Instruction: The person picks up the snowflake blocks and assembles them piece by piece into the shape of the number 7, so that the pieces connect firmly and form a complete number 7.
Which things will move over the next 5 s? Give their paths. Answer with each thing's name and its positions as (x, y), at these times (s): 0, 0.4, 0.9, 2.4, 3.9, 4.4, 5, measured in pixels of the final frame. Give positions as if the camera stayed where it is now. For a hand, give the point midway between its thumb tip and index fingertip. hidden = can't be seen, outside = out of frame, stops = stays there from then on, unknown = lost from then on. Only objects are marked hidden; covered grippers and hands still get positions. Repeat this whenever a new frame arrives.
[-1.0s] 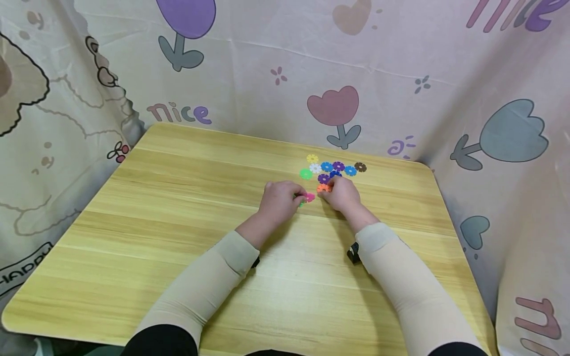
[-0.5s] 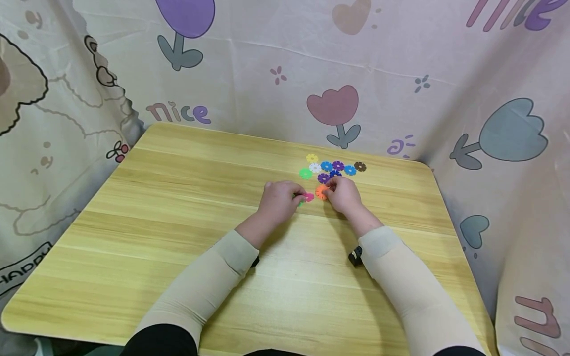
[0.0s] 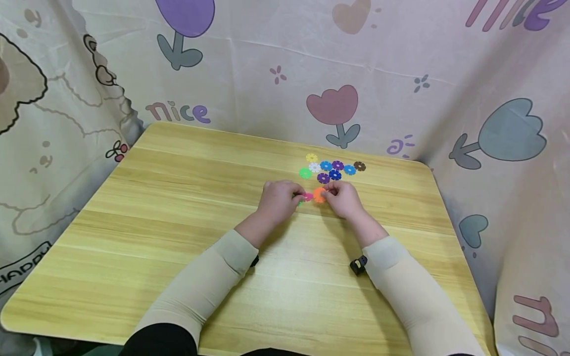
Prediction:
yellow, green and pink snowflake block chain: (305, 199) (305, 199) (305, 198) (307, 198) (305, 224) stops
orange snowflake block: (320, 195) (320, 195) (319, 193) (317, 193) (313, 200) (310, 199) (309, 198)
right hand: (318, 192) (319, 191) (318, 191) (316, 190) (314, 193) (333, 185) (351, 172)

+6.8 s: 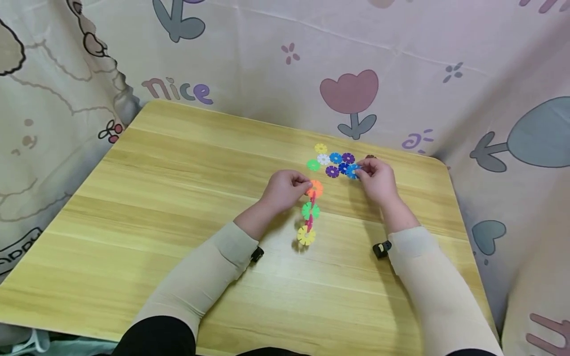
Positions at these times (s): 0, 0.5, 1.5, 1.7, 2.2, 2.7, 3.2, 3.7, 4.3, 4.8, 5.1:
orange snowflake block: (315, 189) (315, 188) (314, 189) (314, 189) (315, 190) (316, 191) (315, 192) (311, 192) (306, 192) stops
light blue snowflake block: (353, 171) (343, 180) (333, 190) (331, 190) (330, 192) (329, 193) (328, 193) (327, 194) (323, 198) stops
left hand: (306, 185) (306, 184) (306, 186) (306, 185) (307, 187) (308, 188) (307, 184) (321, 194) (315, 196) stops
right hand: (354, 168) (343, 178) (334, 190) (332, 192) (328, 193) (327, 195) (327, 194) (326, 197) (324, 198) (351, 180) (362, 168)

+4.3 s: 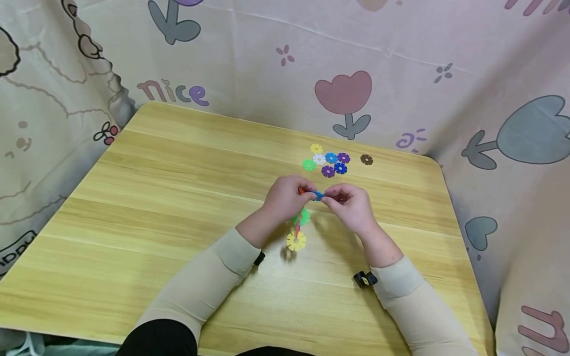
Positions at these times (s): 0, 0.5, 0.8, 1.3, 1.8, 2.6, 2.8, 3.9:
brown snowflake block: (367, 159) (367, 159) (367, 159) (367, 159) (365, 159) (371, 162) (371, 161) (357, 169)
right hand: (320, 197) (347, 179) (357, 167) (371, 157) (368, 159) (370, 164) (371, 163) (356, 168)

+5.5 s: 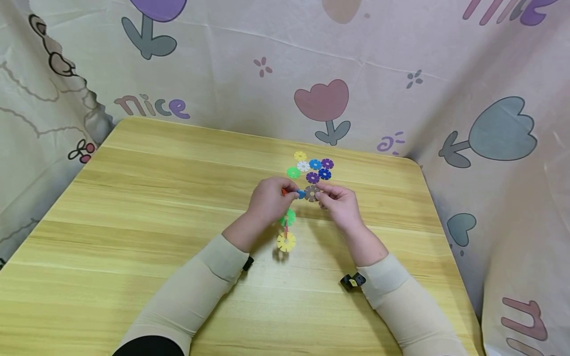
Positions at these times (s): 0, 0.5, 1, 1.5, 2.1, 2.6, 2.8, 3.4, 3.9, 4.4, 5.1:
right hand: (312, 190) (310, 192) (309, 195) (307, 193) (326, 176) (326, 172) (326, 172) (323, 173) (325, 173) (328, 173) (323, 176)

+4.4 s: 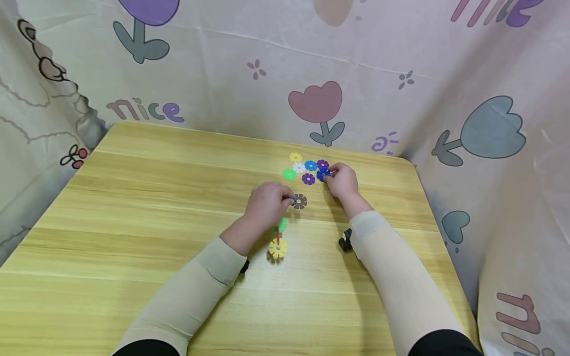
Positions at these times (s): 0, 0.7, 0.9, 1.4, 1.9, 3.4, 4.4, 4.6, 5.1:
yellow, green and pink snowflake block chain: (281, 227) (279, 223) (279, 222) (281, 221) (280, 222) (277, 228) (259, 248) (255, 247) (254, 247)
dark blue snowflake block: (323, 175) (318, 177) (315, 183) (316, 193) (315, 195) (310, 201) (302, 205) (297, 204) (293, 203)
right hand: (323, 173) (318, 177) (315, 183) (316, 193) (314, 195) (309, 202) (301, 207) (304, 203) (309, 178)

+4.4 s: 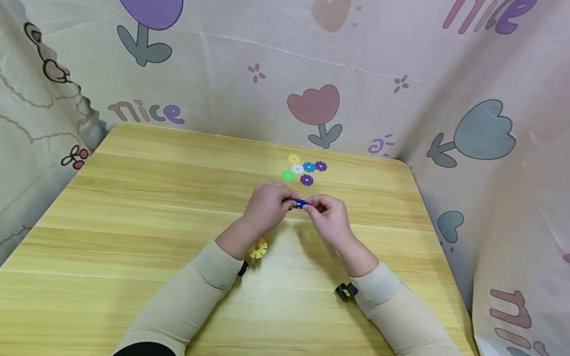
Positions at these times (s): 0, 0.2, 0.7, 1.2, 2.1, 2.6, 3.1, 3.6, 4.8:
yellow, green and pink snowflake block chain: (259, 246) (255, 246) (254, 245) (249, 245) (248, 244) (247, 244) (250, 243) (249, 242) (252, 245)
dark blue snowflake block: (301, 203) (297, 203) (293, 202) (288, 201) stops
purple snowflake block: (306, 180) (306, 180) (306, 180) (306, 180) (306, 178) (308, 176) (312, 178) (314, 187) (300, 201)
left hand: (293, 202) (289, 201) (285, 201) (279, 199) stops
right hand: (300, 206) (303, 203) (307, 179) (304, 177) (303, 179) (309, 177) (313, 179) (313, 186) (300, 201)

